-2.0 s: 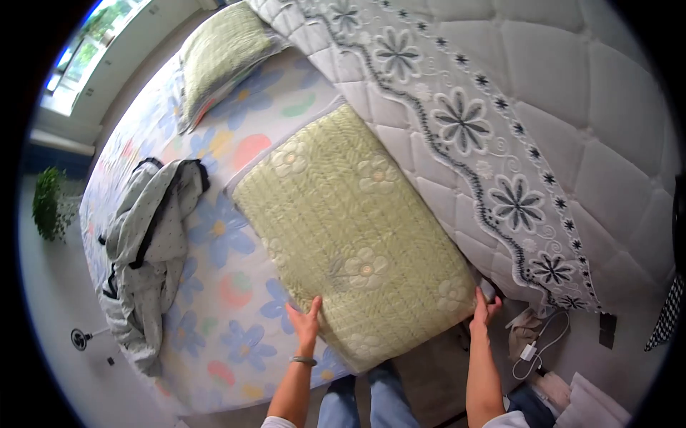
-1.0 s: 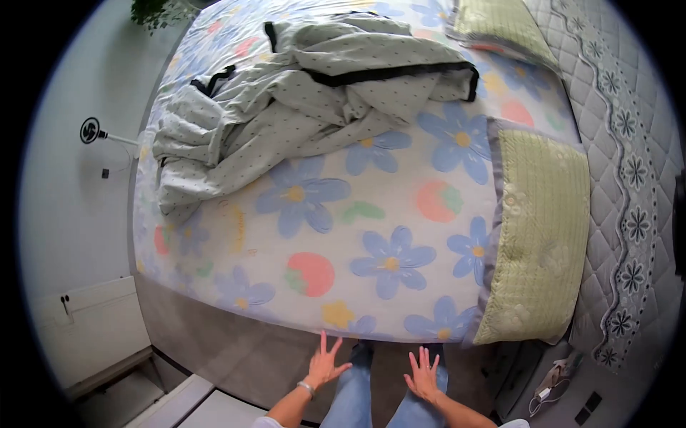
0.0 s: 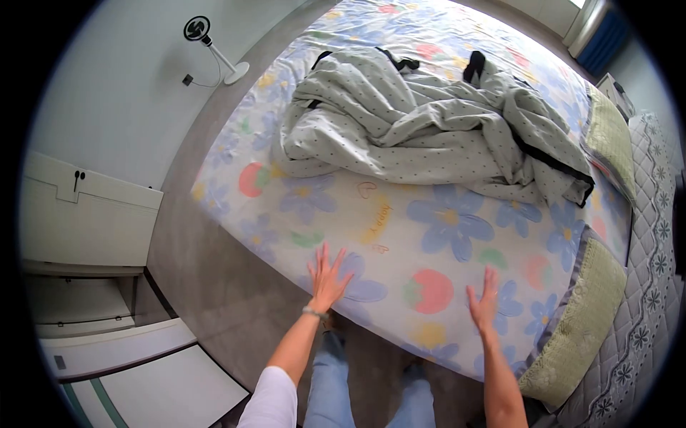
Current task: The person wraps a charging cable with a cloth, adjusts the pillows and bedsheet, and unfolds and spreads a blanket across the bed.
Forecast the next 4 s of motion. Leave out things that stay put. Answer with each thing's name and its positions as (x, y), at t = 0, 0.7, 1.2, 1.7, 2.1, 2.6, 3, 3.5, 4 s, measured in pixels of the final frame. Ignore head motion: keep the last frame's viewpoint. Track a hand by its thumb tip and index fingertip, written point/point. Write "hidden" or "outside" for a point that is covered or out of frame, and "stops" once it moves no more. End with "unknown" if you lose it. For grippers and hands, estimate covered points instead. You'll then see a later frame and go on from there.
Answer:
dotted blanket with black trim: (429, 126) (429, 126) (429, 126) (429, 126) (429, 126) (429, 126) (408, 113) (351, 46) (351, 46)
floral bedsheet: (413, 198) (413, 198) (413, 198) (413, 198) (413, 198) (413, 198) (413, 198) (358, 40) (363, 43)
left hand: (351, 277)/(342, 253) (237, 212)/(232, 193) (219, 196)/(216, 180) (199, 184)/(195, 171) (188, 193)/(195, 185) (161, 162)/(163, 163) (198, 108)/(201, 111) (256, 83)/(260, 83) (251, 88)/(254, 90)
right hand: (466, 291)/(486, 271) (281, 199)/(293, 178) (228, 204)/(239, 188) (203, 186)/(212, 174) (183, 183)/(194, 172) (197, 135)/(210, 137) (323, 91)/(329, 92) (247, 95)/(247, 103) (235, 108)/(238, 110)

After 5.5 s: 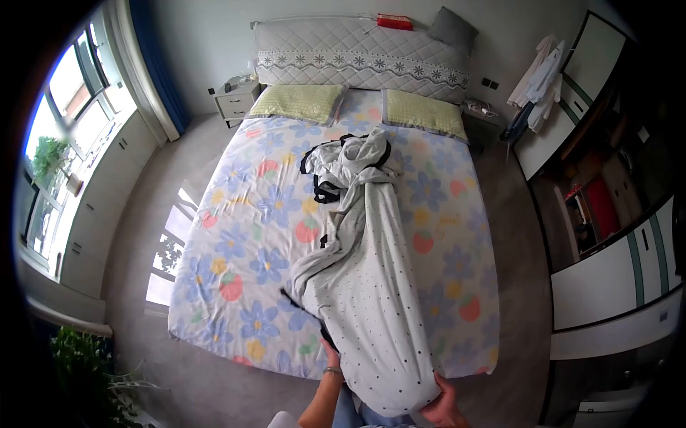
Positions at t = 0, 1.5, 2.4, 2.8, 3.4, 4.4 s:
dotted blanket with black trim: (364, 257) (377, 263) (386, 271) (399, 270) (390, 270) (398, 277)
left hand: (330, 341)/(348, 341) (399, 361)/(397, 341) (400, 371)/(389, 354) (428, 354)/(423, 321) (407, 381)/(420, 367) (430, 365)/(439, 348)
right hand: (434, 372)/(419, 365) (428, 352)/(425, 330) (573, 257)/(559, 243) (612, 282)/(609, 261) (531, 327)/(541, 299) (571, 322)/(564, 306)

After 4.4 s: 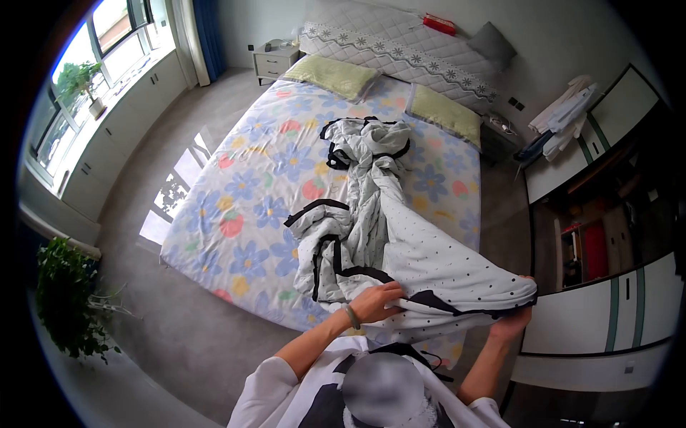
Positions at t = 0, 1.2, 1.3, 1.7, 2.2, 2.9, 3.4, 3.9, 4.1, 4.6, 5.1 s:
dotted blanket with black trim: (386, 230) (385, 240) (384, 237) (385, 230) (370, 222) (368, 204) (356, 196) (378, 209) (401, 230) (390, 228) (410, 246)
left hand: (396, 308)/(407, 292) (360, 315)/(370, 305) (364, 320)/(371, 308) (386, 308)/(381, 290) (391, 266)/(396, 260) (321, 224)/(312, 213) (356, 296)/(353, 297) (389, 301)/(394, 282) (373, 303)/(376, 284) (316, 282)/(317, 285) (355, 251)/(354, 256)
right hand: (528, 296)/(523, 280) (547, 303)/(538, 284) (550, 303)/(541, 284) (526, 294)/(517, 277) (481, 280)/(472, 273) (406, 293)/(401, 296) (369, 266)/(364, 268) (456, 328)/(469, 281) (455, 283)/(476, 263) (433, 282)/(424, 277) (528, 365)/(533, 361)

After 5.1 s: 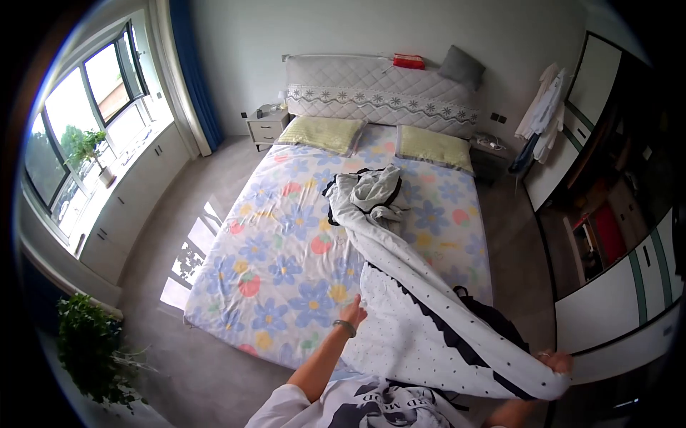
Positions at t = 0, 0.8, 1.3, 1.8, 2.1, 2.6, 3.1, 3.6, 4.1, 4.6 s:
dotted blanket with black trim: (402, 278) (349, 252) (363, 273) (359, 278) (407, 139) (384, 263) (386, 267) (393, 255) (398, 228) (402, 205)
left hand: (360, 292)/(361, 297) (208, 252)/(222, 235) (272, 316)/(282, 314) (279, 312)/(279, 309) (198, 126)/(194, 119) (215, 273)/(215, 272) (413, 348)/(416, 315) (318, 330)/(319, 326) unknown
right hand: (531, 361)/(537, 357) (569, 318)/(564, 311) (498, 345)/(491, 344) (463, 340)/(455, 343) (591, 161)/(582, 148) (479, 315)/(479, 320) (420, 335)/(418, 337) (451, 315)/(436, 324) unknown

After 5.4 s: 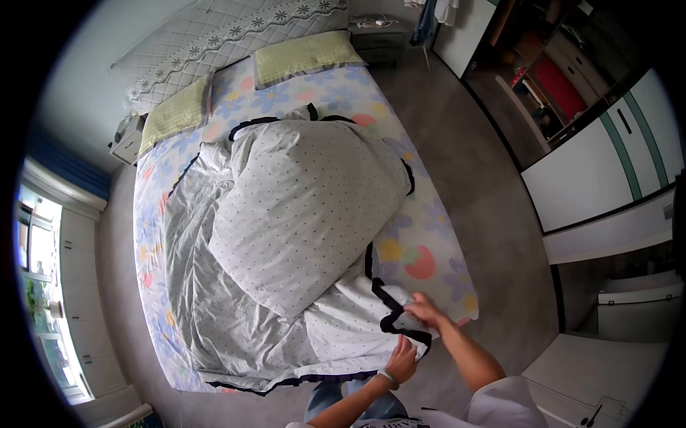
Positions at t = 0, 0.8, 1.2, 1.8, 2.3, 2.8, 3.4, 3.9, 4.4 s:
dotted blanket with black trim: (289, 246) (271, 247) (245, 259) (232, 236) (218, 246) (218, 246) (218, 246) (218, 246) (181, 281)
floral bedsheet: (155, 214) (155, 214) (155, 214) (155, 214) (172, 292) (185, 288) (180, 239) stops
left hand: (416, 362)/(417, 344) (268, 382)/(270, 380) (199, 360)/(211, 376) (191, 379)/(185, 366) (177, 388)/(181, 389) (173, 390)/(176, 392) (173, 379)/(164, 366) (171, 382)/(164, 370) (204, 370)/(216, 370)
right hand: (408, 303)/(408, 296) (381, 310)/(379, 308) (267, 350)/(269, 350) (256, 316)/(246, 303) (220, 362)/(222, 363) (209, 394)/(209, 390) (185, 396)/(185, 385) (229, 352)/(245, 349) (233, 366)/(232, 365)

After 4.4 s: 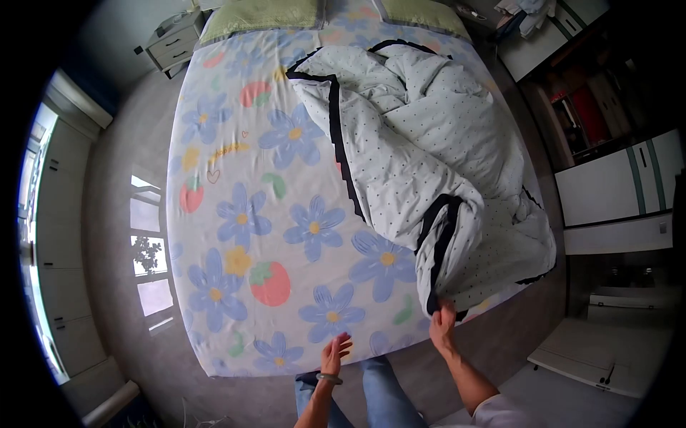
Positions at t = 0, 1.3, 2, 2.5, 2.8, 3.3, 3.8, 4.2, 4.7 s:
dotted blanket with black trim: (434, 166) (345, 222) (290, 262) (289, 271) (296, 257) (281, 240) (233, 252) (216, 255) (216, 275)
left hand: (335, 338)/(345, 335) (172, 351)/(186, 347) (183, 354)/(185, 352) (196, 361)/(193, 360) (203, 364)/(196, 366) (254, 348)/(248, 344) (248, 346)/(243, 343) (245, 345)/(240, 342) (186, 344)/(186, 347)
right hand: (438, 311)/(437, 310) (396, 287)/(384, 291) (437, 290)/(431, 287) (435, 307)/(432, 305) (445, 309)/(461, 301) (260, 166)/(256, 155) (220, 119)/(214, 116) (174, 177)/(163, 166) (174, 229)/(167, 228)

